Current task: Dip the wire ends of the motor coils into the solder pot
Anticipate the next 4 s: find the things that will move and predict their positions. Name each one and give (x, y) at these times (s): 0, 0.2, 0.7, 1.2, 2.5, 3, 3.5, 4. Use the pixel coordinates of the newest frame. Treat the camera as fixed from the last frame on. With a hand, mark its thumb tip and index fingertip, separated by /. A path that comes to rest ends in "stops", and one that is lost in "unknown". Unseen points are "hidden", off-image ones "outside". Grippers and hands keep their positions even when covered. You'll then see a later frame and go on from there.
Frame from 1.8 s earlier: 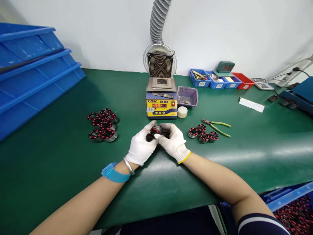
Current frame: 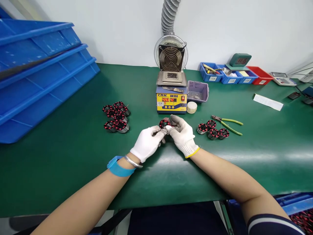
black ring coil with red wire: (165, 124) (165, 124) (167, 122) (177, 59) (153, 113) (172, 66) (174, 68) (174, 65)
left hand: (167, 130)/(163, 137) (148, 124)/(149, 128) (141, 120)/(142, 125) (161, 121)/(157, 130) (151, 120)/(151, 107) (164, 123)/(160, 111) (165, 125)/(162, 112) (162, 126)/(158, 117)
right hand: (167, 126)/(170, 115) (167, 127)/(171, 115) (168, 124)/(173, 112) (177, 66)/(177, 53) (149, 108)/(153, 114) (171, 68)/(174, 61) (171, 71)/(175, 64) (173, 62)/(177, 60)

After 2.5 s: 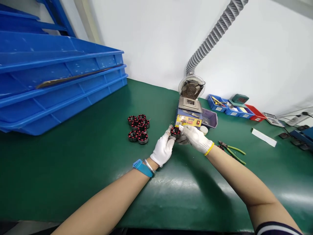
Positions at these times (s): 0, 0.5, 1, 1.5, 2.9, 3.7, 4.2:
black ring coil with red wire: (176, 132) (195, 98) (192, 98) (196, 97) (201, 100) (207, 147) (207, 147)
black ring coil with red wire: (143, 138) (143, 138) (143, 138) (143, 138) (171, 141) (169, 142) (172, 145)
left hand: (174, 137)/(173, 126) (183, 142)/(178, 130) (182, 144)/(179, 132) (180, 144)/(176, 135) (175, 144)/(170, 133) (178, 147)/(172, 139) (184, 152)/(179, 141)
right hand: (177, 128)/(175, 133) (195, 100)/(197, 95) (191, 100)/(194, 95) (196, 96)/(198, 95) (203, 99)/(203, 100) (188, 171)/(186, 159) (187, 155)/(191, 142)

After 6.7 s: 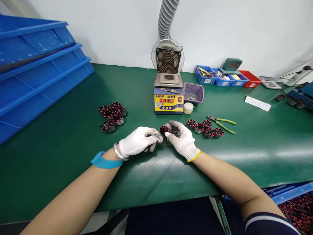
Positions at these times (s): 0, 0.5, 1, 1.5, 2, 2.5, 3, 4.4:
black ring coil with red wire: (165, 129) (166, 129) (167, 125) (169, 60) (166, 65) (160, 67) (149, 113) (174, 68)
left hand: (159, 139)/(158, 144) (161, 130)/(157, 138) (146, 119)/(155, 131) (164, 126)/(164, 131) (164, 126)/(165, 131) (159, 120)/(158, 114) (150, 120)/(148, 108) (161, 123)/(156, 112)
right hand: (166, 134)/(169, 122) (165, 134)/(168, 123) (168, 129)/(171, 118) (171, 67)/(170, 56) (170, 73)/(167, 65) (160, 72)/(162, 64) (146, 108)/(152, 114) (173, 70)/(175, 71)

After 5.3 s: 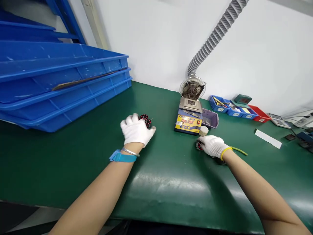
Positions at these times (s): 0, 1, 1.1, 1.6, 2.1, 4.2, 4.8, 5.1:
black ring coil with red wire: hidden (172, 146) (175, 145) (177, 143) (184, 140) (181, 139) (204, 95) (199, 96)
left hand: (155, 127)/(147, 125) (178, 151)/(180, 135) (180, 156)/(184, 132) (176, 147)/(179, 140) (171, 133)/(170, 142) (166, 127)/(169, 133) (183, 139)/(181, 143) (183, 141)/(181, 143)
right hand: (201, 144)/(200, 143) (179, 146)/(181, 142) (180, 145)/(182, 142) (182, 146)/(184, 139) (187, 141)/(189, 138) (185, 141)/(188, 136) (202, 97)/(206, 95) (196, 98)/(200, 95)

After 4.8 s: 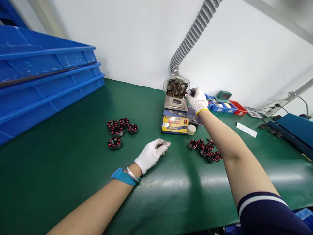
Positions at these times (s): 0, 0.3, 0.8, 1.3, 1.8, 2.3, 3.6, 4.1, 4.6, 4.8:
black ring coil with red wire: (189, 93) (184, 94) (185, 92) (160, 130) (174, 114) (183, 97) (185, 94) (181, 92) (185, 92) (184, 109)
left hand: (170, 143)/(169, 146) (171, 144)/(169, 146) (170, 143)/(168, 142) (164, 141)/(156, 127) (168, 142)/(160, 129) (169, 143)/(163, 131) (169, 143)/(164, 132) (169, 143)/(165, 133) (169, 143)/(165, 132) (164, 140)/(159, 128)
right hand: (187, 95)/(190, 92) (181, 96)/(185, 92) (182, 93)/(186, 92) (158, 133)/(160, 124) (173, 114)/(174, 110) (181, 98)/(182, 98) (185, 101)/(185, 91) (180, 93)/(177, 96) (183, 97)/(182, 89) (185, 110)/(185, 104)

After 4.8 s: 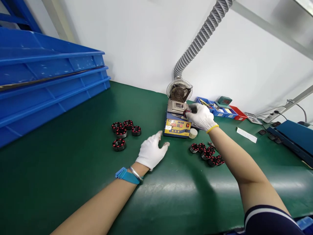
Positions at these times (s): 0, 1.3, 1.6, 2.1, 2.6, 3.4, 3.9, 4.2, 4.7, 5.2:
black ring coil with red wire: (187, 113) (208, 145) stops
black ring coil with red wire: (136, 131) (164, 153) (167, 152) (172, 149) (174, 148) (174, 146) (173, 147) (173, 146) (175, 148) (171, 149)
left hand: (167, 142)/(162, 131) (172, 157)/(164, 151) (172, 156)/(169, 144) (172, 157)/(170, 158) (167, 143)/(165, 149) (175, 156)/(176, 152) (170, 144)/(172, 151) (168, 140)/(175, 157) (178, 154)/(173, 156) (170, 160)/(160, 169)
right hand: (188, 114)/(189, 108) (173, 152)/(172, 150) (168, 155)/(168, 146) (172, 153)/(175, 144) (174, 150)/(175, 144) (176, 145)/(172, 141) (176, 146)/(171, 143) (177, 146)/(172, 142) (177, 147)/(176, 142) (172, 153)/(175, 145)

